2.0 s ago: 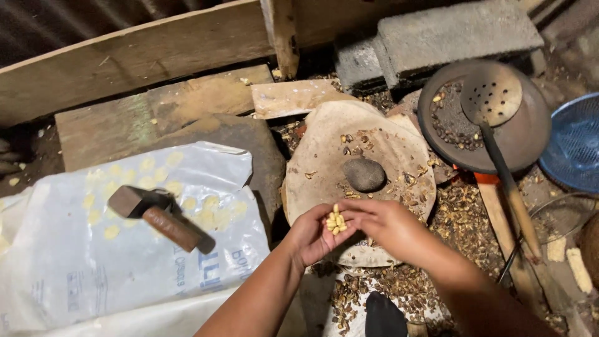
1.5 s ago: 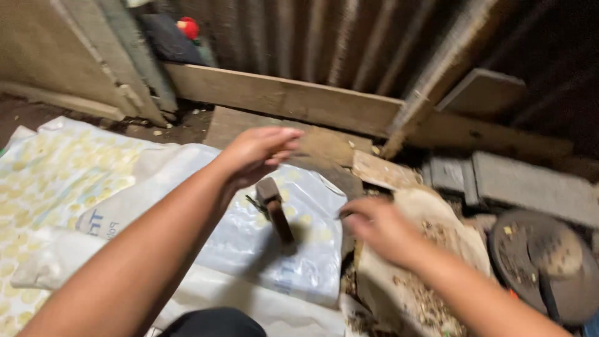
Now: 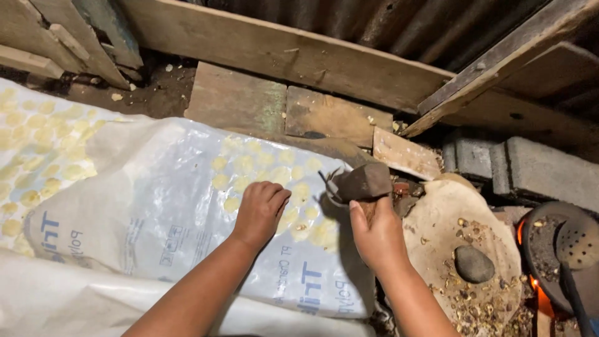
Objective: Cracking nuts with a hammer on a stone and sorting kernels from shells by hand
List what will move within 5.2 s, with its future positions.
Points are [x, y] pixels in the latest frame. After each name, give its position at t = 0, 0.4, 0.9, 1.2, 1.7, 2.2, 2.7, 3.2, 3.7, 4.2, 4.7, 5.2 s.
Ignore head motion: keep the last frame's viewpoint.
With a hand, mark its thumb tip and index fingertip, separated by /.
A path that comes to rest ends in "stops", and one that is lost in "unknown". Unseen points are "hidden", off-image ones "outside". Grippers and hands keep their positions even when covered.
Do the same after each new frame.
iron hammer with wooden handle: [363, 187] [355, 182] [442, 187] [336, 205] [333, 190] [330, 182] [333, 179] [330, 184] [333, 180] [370, 176] [344, 171] [345, 159]
left hand: [288, 198]/[289, 191] [287, 199]/[280, 196] [322, 202]/[321, 199] [283, 203]/[280, 193] [299, 195]/[295, 190] [285, 191]/[282, 183] [274, 195]/[269, 191] [294, 183]/[293, 178] [265, 195]/[266, 186] [318, 176]/[322, 159] [315, 233]/[315, 222] [300, 255]/[309, 245]
right hand: [351, 203]/[360, 207] [344, 200]/[358, 205] [400, 209]/[418, 190] [335, 219]/[348, 219] [330, 208]/[344, 209] [324, 204]/[341, 204] [327, 199]/[343, 201] [334, 201]/[351, 194] [325, 197]/[344, 196] [363, 191]/[381, 193] [342, 182]/[353, 184] [343, 180]/[356, 180]

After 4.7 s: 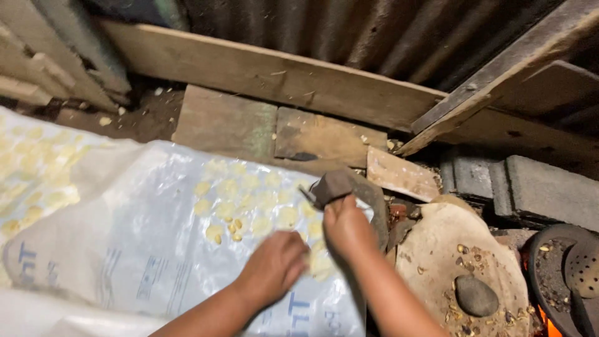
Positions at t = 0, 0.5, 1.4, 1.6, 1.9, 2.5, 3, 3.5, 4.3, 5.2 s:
iron hammer with wooden handle: [332, 190] [334, 178] [354, 189] [346, 204] [372, 202] [357, 213] [356, 227] [329, 262] [315, 161] [250, 178]
translucent printed plastic sheet: [173, 243] [173, 243] [173, 243] [173, 243] [173, 243] [178, 240] [177, 232] [179, 235] [156, 234] [156, 234]
left hand: [303, 258]/[304, 246] [288, 283]/[297, 271] [242, 228]/[242, 219] [238, 224]/[242, 215] [319, 233]/[326, 219] [283, 250]/[266, 210] [288, 223]/[268, 187] [230, 207]/[230, 195] [244, 209]/[241, 204] [222, 209]/[223, 195]
right hand: [331, 202]/[344, 203] [333, 199]/[347, 198] [348, 209]/[366, 208] [337, 222]/[363, 218] [358, 224]/[371, 229] [356, 241]/[368, 241] [344, 257]/[360, 254] [326, 287]/[343, 273] [282, 195]/[293, 213] [241, 203]/[265, 201]

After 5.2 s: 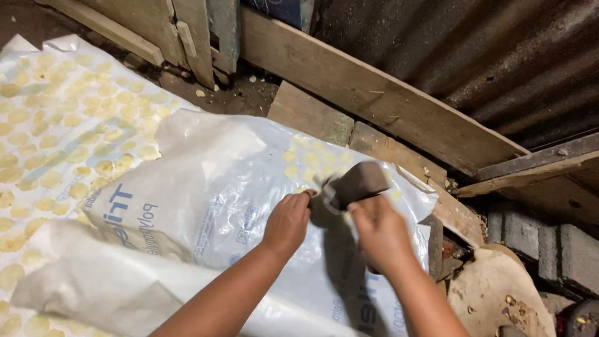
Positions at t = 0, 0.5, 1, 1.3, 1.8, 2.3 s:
iron hammer with wooden handle: [358, 187] [337, 211] [401, 184] [317, 201] [386, 189] [335, 182]
translucent printed plastic sheet: [257, 206] [257, 206] [257, 206] [257, 206] [257, 206] [242, 218]
left hand: [308, 206]/[312, 194] [285, 218]/[290, 211] [293, 216]/[298, 202] [268, 224]/[276, 216] [291, 215]/[291, 191] [265, 212]/[262, 196]
right hand: [349, 207]/[362, 211] [332, 230]/[351, 225] [362, 218]/[367, 204] [317, 227]/[332, 223] [352, 225]/[355, 231] [322, 215]/[341, 216]

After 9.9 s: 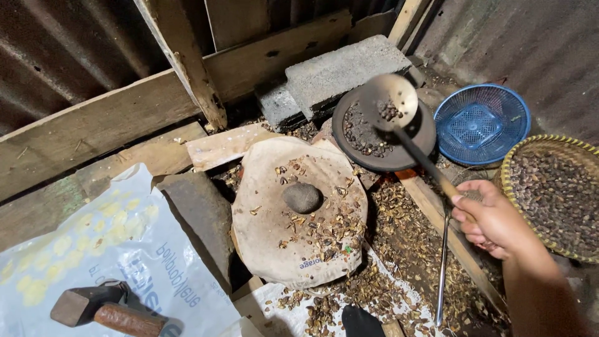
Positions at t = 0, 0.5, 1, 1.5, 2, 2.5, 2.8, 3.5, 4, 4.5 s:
round grey stone: [302, 198] [302, 198] [302, 198] [302, 198] [302, 198] [301, 197] [301, 196] [300, 195] [313, 222] hidden
long-handled slotted ladle: [410, 145] [402, 162] [404, 160] [404, 160] [416, 154] [401, 154] [384, 156] [389, 147] stops
scoop of roasted nuts: hidden hidden hidden hidden hidden [383, 130] [351, 129] [282, 179] stops
right hand: [453, 201]/[451, 193] [447, 210]/[446, 200] [444, 209]/[444, 199] [445, 212]/[447, 201] [450, 209]/[454, 197] [446, 211]/[447, 199] [454, 234]/[450, 216] [311, 200]/[296, 175] [314, 225]/[307, 205] [341, 178]/[333, 193]

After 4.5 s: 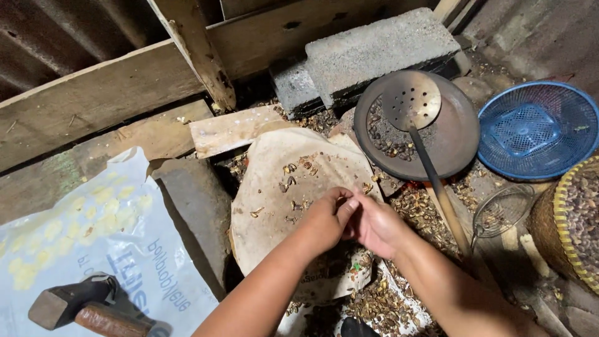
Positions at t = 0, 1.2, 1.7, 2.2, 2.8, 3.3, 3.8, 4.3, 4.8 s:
round grey stone: hidden [327, 227] [299, 197] [305, 205] [287, 204] [296, 198] [329, 197] [331, 209] [332, 221]
left hand: [356, 206]/[352, 200] [290, 200]/[295, 194] [285, 207]/[284, 200] [276, 201]/[276, 192] [270, 212]/[271, 201] [270, 211]/[270, 204] [308, 200]/[301, 192] [292, 210]/[288, 202] [260, 204]/[267, 202]
right hand: [357, 186]/[346, 202] [323, 244]/[322, 214] [300, 207]/[303, 182] [296, 207]/[296, 185] [293, 211]/[294, 187] [295, 213]/[303, 191] [331, 206]/[336, 180] [313, 192]/[315, 190] [307, 189]/[305, 185]

